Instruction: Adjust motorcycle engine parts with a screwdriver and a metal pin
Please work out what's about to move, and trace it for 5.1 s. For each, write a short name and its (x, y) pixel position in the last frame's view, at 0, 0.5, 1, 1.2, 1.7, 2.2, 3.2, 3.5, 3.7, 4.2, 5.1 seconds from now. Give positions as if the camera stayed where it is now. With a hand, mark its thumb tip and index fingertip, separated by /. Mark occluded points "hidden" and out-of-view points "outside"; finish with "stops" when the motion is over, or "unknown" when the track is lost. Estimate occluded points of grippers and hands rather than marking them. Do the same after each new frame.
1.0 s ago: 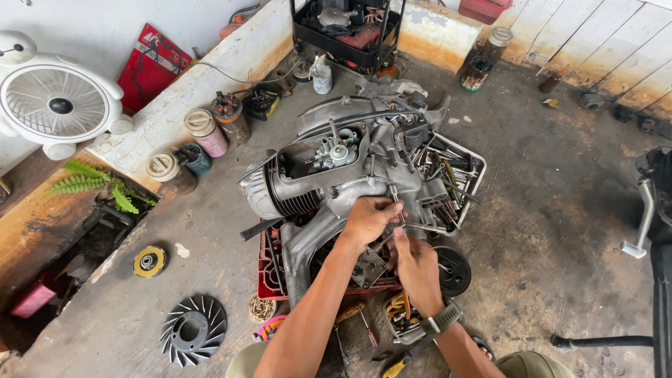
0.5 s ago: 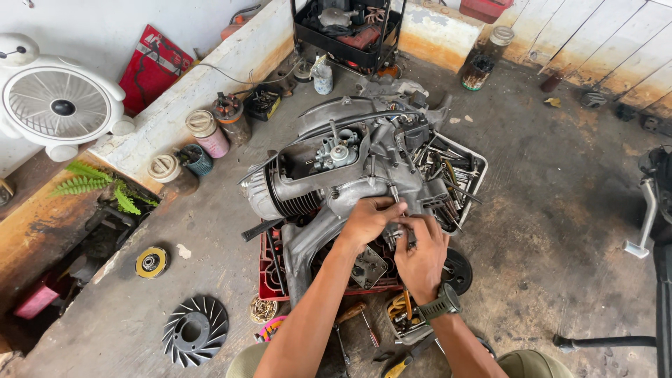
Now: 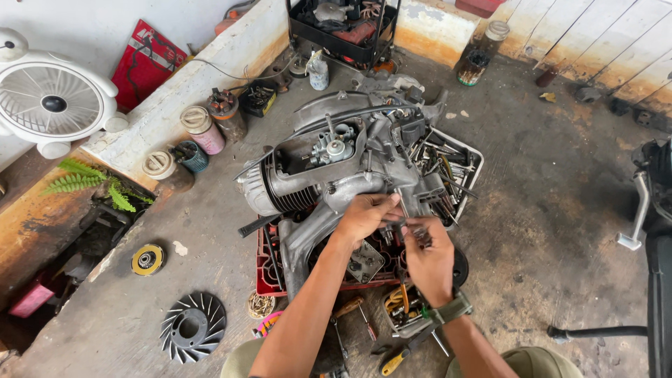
metal socket wrench: (405, 215) (363, 243) (321, 235) (320, 228) (318, 225) (321, 220) (325, 221) (326, 220) stops
left hand: (399, 194)/(401, 202) (367, 234)/(368, 238) (325, 232)/(327, 233) (320, 228)/(319, 227) (321, 225)/(316, 227) (320, 224)/(316, 224) (325, 224)/(319, 219) stops
right hand: (408, 230)/(407, 226) (418, 229)/(412, 232) (395, 182)/(390, 188) (392, 182)/(390, 188) stops

